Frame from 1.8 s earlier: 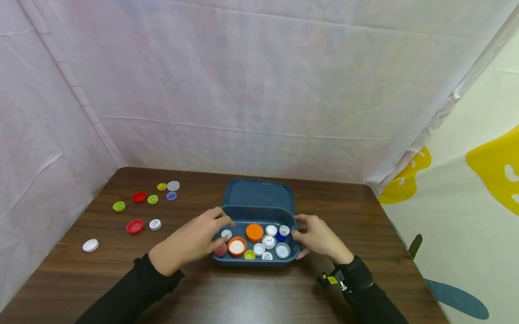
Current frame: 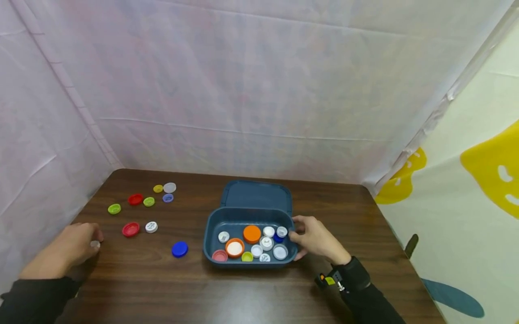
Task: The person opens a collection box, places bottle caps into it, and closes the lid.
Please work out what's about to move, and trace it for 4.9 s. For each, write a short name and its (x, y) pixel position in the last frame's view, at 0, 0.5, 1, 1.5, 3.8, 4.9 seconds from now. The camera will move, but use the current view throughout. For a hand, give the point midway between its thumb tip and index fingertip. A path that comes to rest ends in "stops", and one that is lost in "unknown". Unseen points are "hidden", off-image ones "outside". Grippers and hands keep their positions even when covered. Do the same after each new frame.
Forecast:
white bottle cap: hidden (112, 229) (175, 212) (227, 226) (234, 248) (234, 248)
crimson bottle cap: (131, 229) (131, 229) (131, 229) (131, 229) (140, 225) (214, 220)

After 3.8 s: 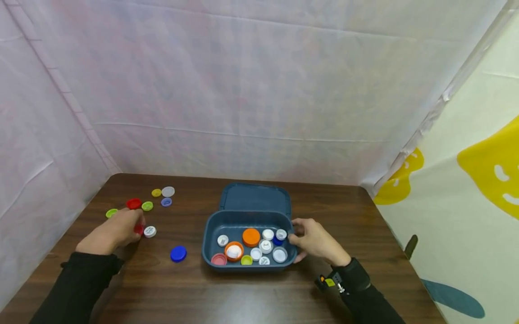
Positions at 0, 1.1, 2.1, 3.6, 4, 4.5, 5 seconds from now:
crimson bottle cap: (139, 229) (213, 223) (215, 245) stops
small white printed bottle cap: (150, 231) (150, 231) (150, 231) (152, 230) (157, 225) (185, 221) (221, 239)
left hand: (140, 231) (218, 227) (215, 224) (155, 230) (160, 227) (190, 225) (222, 244)

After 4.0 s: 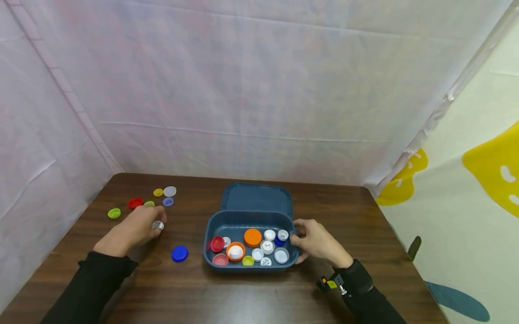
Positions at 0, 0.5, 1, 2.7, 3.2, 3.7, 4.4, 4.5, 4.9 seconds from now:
small white printed bottle cap: (158, 225) (187, 221) (223, 240) (221, 260) stops
lime green bottle cap: (114, 213) (114, 213) (114, 213) (119, 213) (120, 215) (123, 218) (153, 209) (162, 210) (191, 218)
left hand: (161, 227) (191, 225) (224, 244) (122, 211) (119, 219) (123, 218) (157, 212) (166, 213) (195, 221)

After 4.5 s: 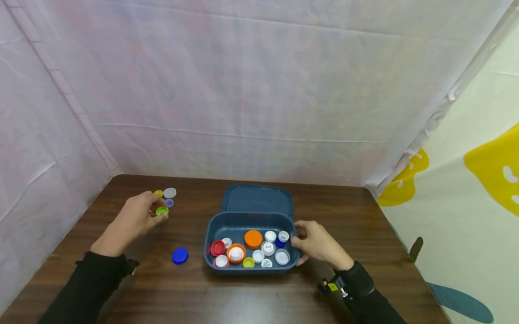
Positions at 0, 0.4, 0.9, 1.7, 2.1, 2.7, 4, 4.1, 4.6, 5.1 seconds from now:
lime green bottle cap: (162, 212) (191, 219) (219, 239) (224, 254) stops
bright red bottle cap: (135, 205) (135, 205) (135, 205) (135, 205) (135, 205) (138, 204) (139, 211) (141, 210) (163, 208) (203, 218)
left hand: (166, 214) (195, 222) (223, 241) (206, 223) (174, 208) (145, 206) (140, 212) (142, 210) (167, 210) (207, 221)

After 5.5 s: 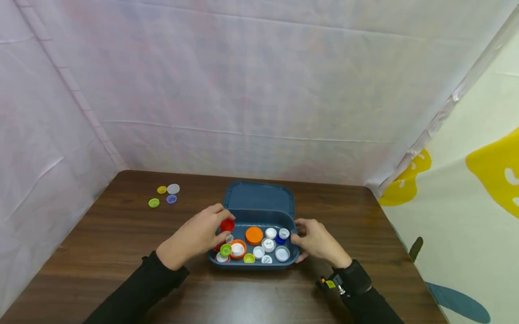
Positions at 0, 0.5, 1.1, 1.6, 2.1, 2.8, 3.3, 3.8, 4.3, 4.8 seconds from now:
bright red bottle cap: (227, 225) (237, 230) stops
lime green bottle cap: (153, 202) (153, 202) (153, 202) (155, 203) (156, 203) (157, 203) (163, 201) (183, 198) (224, 220) (231, 236)
left hand: (230, 229) (234, 232) (210, 206) (165, 198) (157, 202) (157, 204) (164, 203) (188, 201) (227, 225) (234, 229)

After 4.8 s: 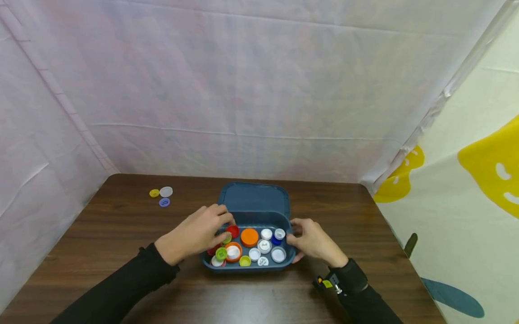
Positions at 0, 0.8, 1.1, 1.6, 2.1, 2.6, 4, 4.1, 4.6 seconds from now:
small yellow bottle cap: (154, 193) hidden hidden (156, 192) (157, 195) (155, 196) (212, 216) (217, 222) (228, 241)
translucent white bottle cap: (166, 192) (166, 192) (166, 192) (166, 192) (172, 199) stops
left hand: (229, 231) (182, 194) (165, 187) (161, 190) (159, 196) (158, 197) (216, 221) (221, 227) (233, 244)

